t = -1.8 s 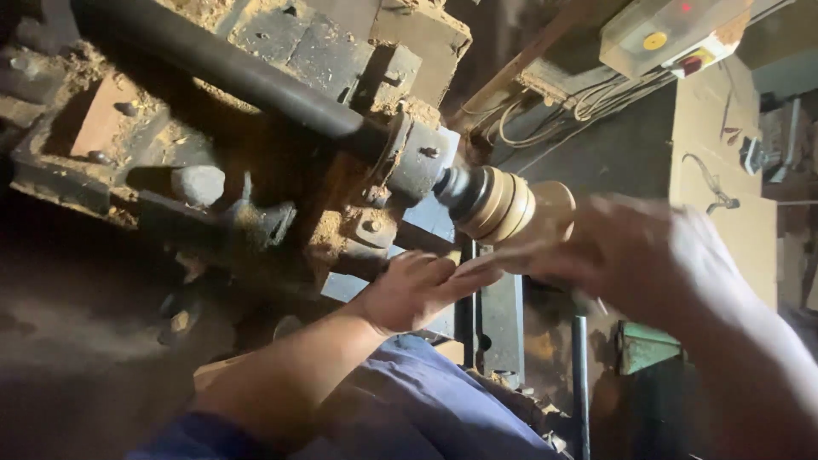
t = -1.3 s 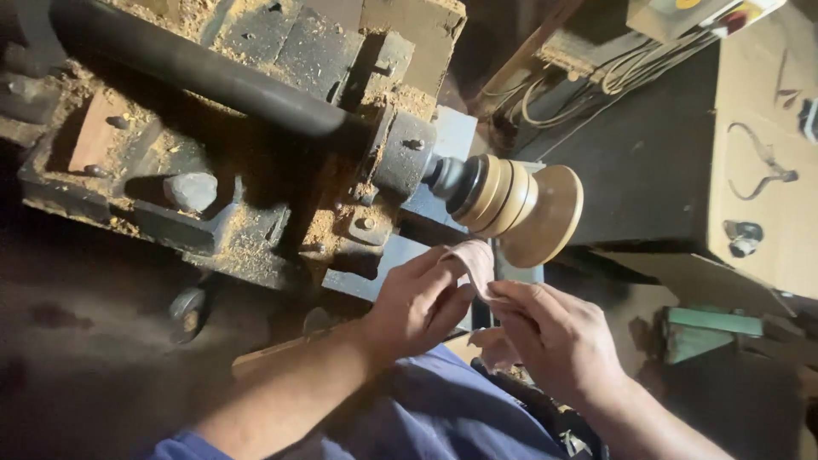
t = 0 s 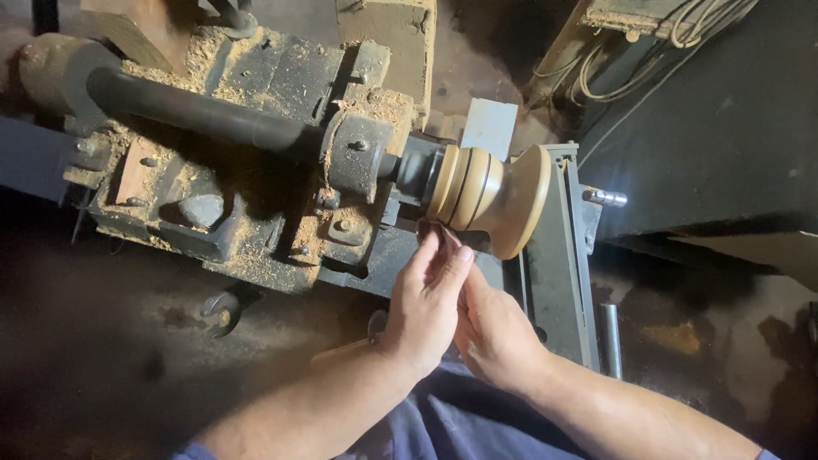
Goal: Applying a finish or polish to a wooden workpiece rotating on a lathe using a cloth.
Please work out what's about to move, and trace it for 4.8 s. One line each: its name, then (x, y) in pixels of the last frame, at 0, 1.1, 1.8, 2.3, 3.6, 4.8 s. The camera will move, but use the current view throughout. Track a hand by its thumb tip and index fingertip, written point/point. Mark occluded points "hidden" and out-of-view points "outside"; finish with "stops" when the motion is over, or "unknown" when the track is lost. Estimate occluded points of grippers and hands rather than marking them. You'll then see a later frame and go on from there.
pink polishing cloth: (444, 239) (455, 240) (441, 238) (460, 242) (475, 247) (463, 244)
left hand: (465, 250)/(442, 230) (470, 247)/(474, 248) (453, 248)/(460, 253) (470, 253)/(478, 261) (476, 263)/(485, 270) (477, 254)/(487, 256)
right hand: (450, 299)/(447, 283) (462, 300)/(458, 294) (454, 309)/(446, 298) (464, 306)/(456, 295) (469, 328)/(473, 311) (464, 313)/(463, 304)

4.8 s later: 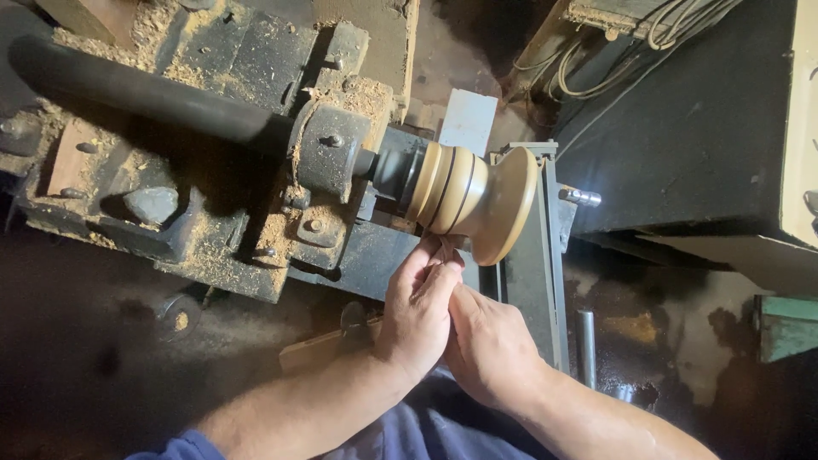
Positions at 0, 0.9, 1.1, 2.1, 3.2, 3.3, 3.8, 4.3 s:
pink polishing cloth: (445, 249) (464, 255) (465, 258) (489, 271) (460, 255) (456, 261) (421, 345) (452, 367)
left hand: (460, 261)/(470, 263) (466, 273)/(473, 285) (470, 279)/(478, 293) (488, 282)/(495, 305) (460, 271)/(469, 270) (461, 274)/(469, 291) (365, 383)/(361, 350) (384, 459)/(406, 425)
right hand: (444, 320)/(442, 311) (452, 328)/(448, 310) (457, 329)/(453, 314) (467, 330)/(465, 325) (457, 320)/(454, 318) (462, 323)/(458, 324) (487, 403)/(477, 317) (544, 304)/(549, 310)

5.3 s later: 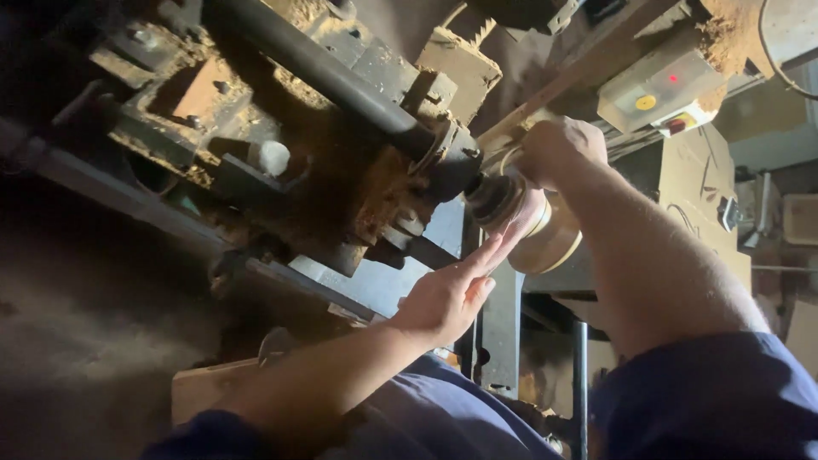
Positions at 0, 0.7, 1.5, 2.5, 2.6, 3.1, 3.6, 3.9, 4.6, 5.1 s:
pink polishing cloth: (521, 220) (526, 227) (529, 225) (532, 231) (531, 229) (532, 229) (499, 246) (470, 302) (491, 248) (503, 246)
left hand: (486, 282)/(498, 236) (484, 265)/(470, 263) (482, 259)/(470, 260) (483, 257)/(472, 256) (483, 257)/(473, 256) (485, 255)/(475, 254) (462, 287)/(445, 296) (442, 300)/(444, 296) (498, 249)/(497, 259) (515, 258)/(512, 269)
right hand: (527, 155)/(538, 156) (511, 163)/(528, 170) (499, 156)/(520, 163) (493, 172)/(509, 177) (495, 172)/(514, 177) (498, 166)/(516, 173) (527, 176)/(551, 179) (501, 348)/(507, 332) (479, 327)/(484, 279) (489, 323)/(491, 294)

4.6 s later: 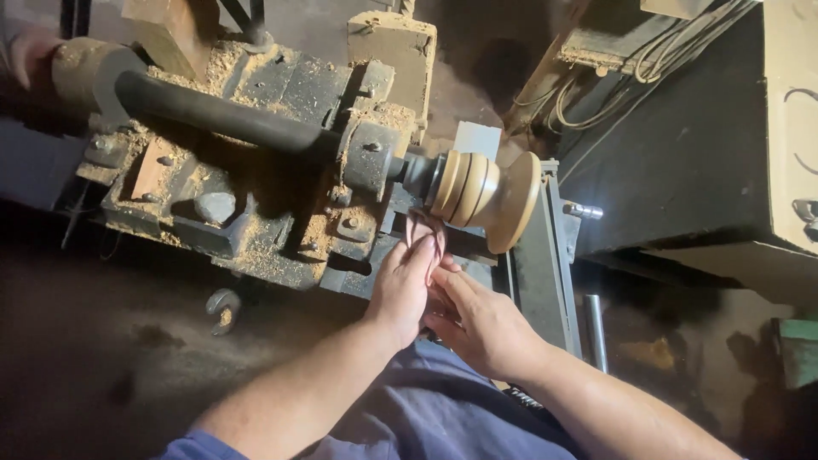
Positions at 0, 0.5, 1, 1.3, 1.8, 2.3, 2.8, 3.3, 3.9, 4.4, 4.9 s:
pink polishing cloth: (427, 238) (438, 233) (436, 231) (434, 229) (430, 227) (431, 227) (441, 233) (447, 234) (472, 245) (481, 249) (488, 260)
left hand: (429, 238)/(442, 246) (450, 244)/(454, 256) (444, 246)/(444, 255) (442, 244)/(443, 252) (438, 243)/(444, 253) (439, 243)/(443, 253) (451, 249)/(455, 261) (454, 250)/(459, 261) (480, 257)/(482, 272) (488, 259)/(471, 270) (503, 268)/(497, 280)
right hand: (431, 324)/(428, 273) (435, 320)/(439, 287) (431, 321)/(440, 299) (430, 321)/(435, 294) (427, 323)/(432, 294) (430, 324)/(435, 299) (442, 319)/(457, 303) (442, 318)/(458, 304) (465, 322)/(476, 307) (468, 337)/(478, 324) (477, 331)/(479, 312)

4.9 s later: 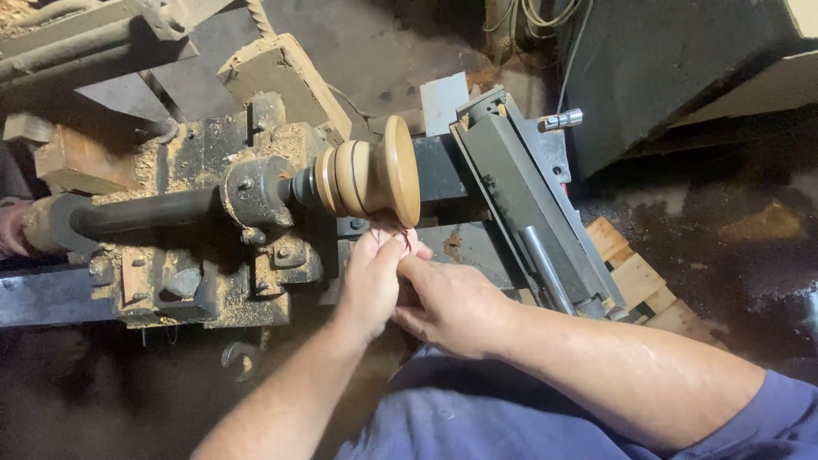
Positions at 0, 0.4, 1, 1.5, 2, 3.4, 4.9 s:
pink polishing cloth: (396, 236) (430, 252) (434, 263) (434, 262) (432, 260) (427, 233) (429, 193)
left hand: (413, 239)/(424, 249) (433, 282)/(452, 302) (460, 298)/(467, 305) (468, 298)/(456, 313) (464, 295)/(452, 311) (418, 238)/(443, 246) (433, 218)/(464, 203)
right hand: (401, 311)/(407, 289) (452, 231)/(432, 236) (431, 218)/(427, 252) (428, 220)/(420, 220) (426, 221)/(423, 224) (429, 214)/(412, 208) (426, 207)/(406, 207)

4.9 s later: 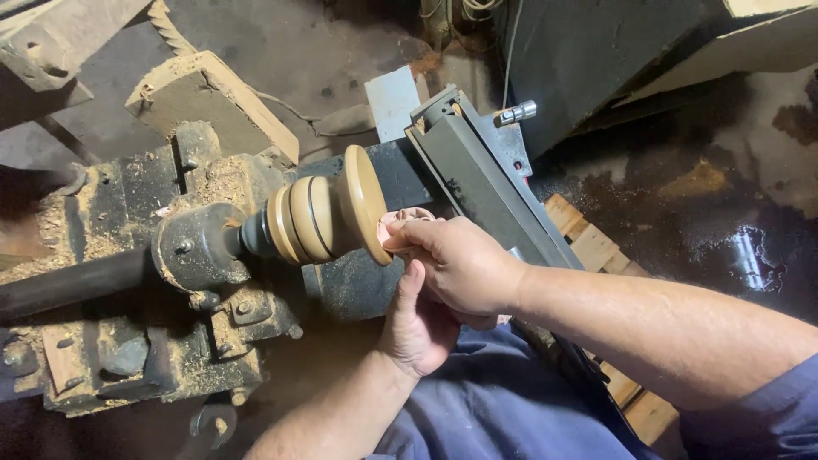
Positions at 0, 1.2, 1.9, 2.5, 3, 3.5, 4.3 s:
pink polishing cloth: (403, 226) (406, 224) (405, 226) (394, 226) (389, 229) (407, 310) (385, 287)
left hand: (412, 255)/(439, 227) (414, 266)/(443, 231) (415, 268)/(446, 233) (410, 270)/(439, 228) (414, 271)/(459, 251) (405, 304)/(415, 302) (375, 289)/(377, 291)
right hand: (404, 247)/(381, 247) (411, 257)/(384, 243) (412, 262)/(389, 254) (405, 259)/(374, 233) (399, 258)/(372, 233) (410, 301)/(390, 291) (385, 280)/(392, 277)

